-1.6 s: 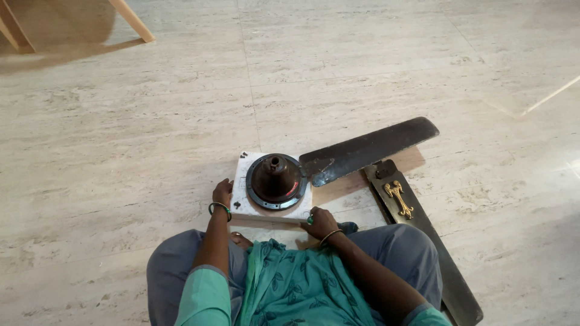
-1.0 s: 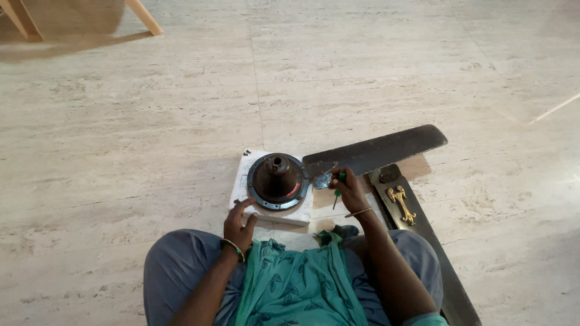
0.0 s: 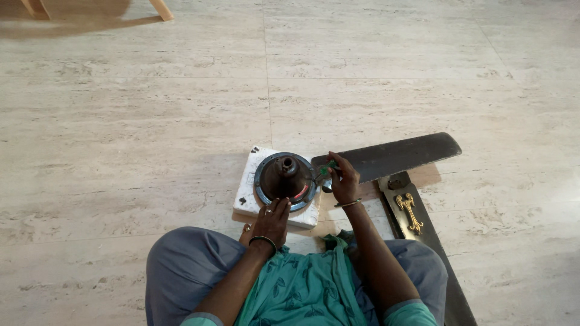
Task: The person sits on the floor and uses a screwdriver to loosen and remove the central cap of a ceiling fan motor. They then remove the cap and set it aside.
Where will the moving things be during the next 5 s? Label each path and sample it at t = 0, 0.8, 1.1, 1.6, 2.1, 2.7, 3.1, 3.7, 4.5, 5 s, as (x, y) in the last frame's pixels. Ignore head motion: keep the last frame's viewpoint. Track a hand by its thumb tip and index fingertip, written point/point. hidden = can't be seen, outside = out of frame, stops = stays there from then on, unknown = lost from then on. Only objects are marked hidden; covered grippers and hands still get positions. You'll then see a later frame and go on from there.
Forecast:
right hand: (329, 168)/(330, 153) (328, 167)/(324, 150) (324, 164)/(321, 149) (320, 170)/(316, 161) (328, 167)/(332, 156) (327, 166)/(333, 157) (322, 166)/(326, 158) (312, 177)/(310, 166) (325, 170)/(328, 163) (322, 174)/(324, 167)

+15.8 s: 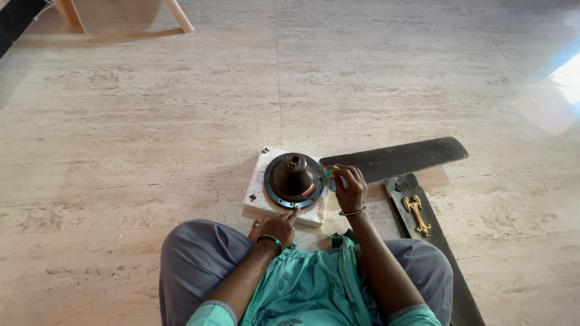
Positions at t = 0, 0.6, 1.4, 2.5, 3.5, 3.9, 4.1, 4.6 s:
green-handled screwdriver: (329, 174) (330, 174) (332, 171) (330, 173) (351, 173) (327, 178) (326, 183) (324, 194)
right hand: (333, 172)/(335, 168) (337, 172)/(337, 167) (339, 171)/(340, 164) (334, 174)/(337, 167) (356, 169)/(358, 160) (323, 182)/(325, 172) (322, 180)/(321, 173) (322, 177)/(321, 171)

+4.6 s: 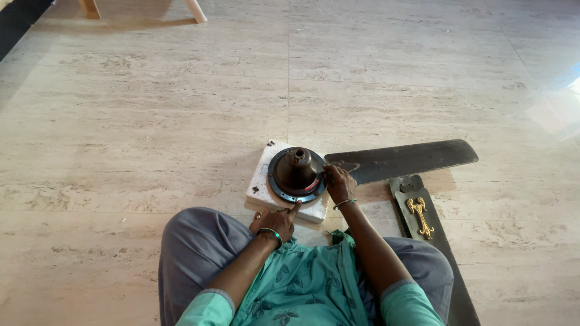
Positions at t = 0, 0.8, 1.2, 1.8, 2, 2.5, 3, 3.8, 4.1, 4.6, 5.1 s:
green-handled screwdriver: (327, 190) (323, 207) (338, 195) (379, 197) (384, 198) (383, 199) (374, 203) (336, 151) (335, 153) stops
small dark screw: (324, 172) (321, 200) (319, 213) stops
right hand: (326, 173)/(326, 167) (322, 211)/(321, 203) (330, 196)/(333, 190) (382, 189)/(390, 179) (380, 198)/(397, 184) (387, 198)/(393, 191) (377, 199)/(387, 188) (337, 147)/(346, 143) (337, 148)/(346, 145) (334, 148)/(345, 146) (330, 148)/(341, 148)

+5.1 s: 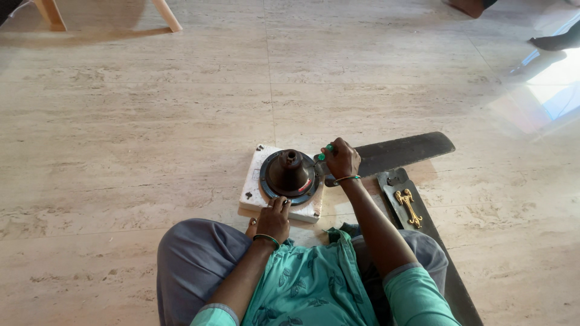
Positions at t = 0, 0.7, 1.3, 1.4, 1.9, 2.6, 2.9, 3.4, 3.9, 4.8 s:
left hand: (286, 221)/(288, 200) (287, 221)/(288, 200) (288, 221)/(288, 201) (288, 221)/(288, 201) (287, 221)/(289, 200) (312, 196)/(321, 178) (313, 195)/(321, 177) (316, 194)/(322, 176) stops
right hand: (322, 149)/(333, 148) (322, 148)/(333, 147) (323, 150)/(329, 146) (323, 150)/(327, 145) (323, 148)/(329, 142) (324, 149)/(326, 143) (326, 149)/(326, 142) (321, 147)/(320, 140) (325, 148)/(326, 139) (318, 155)/(315, 145)

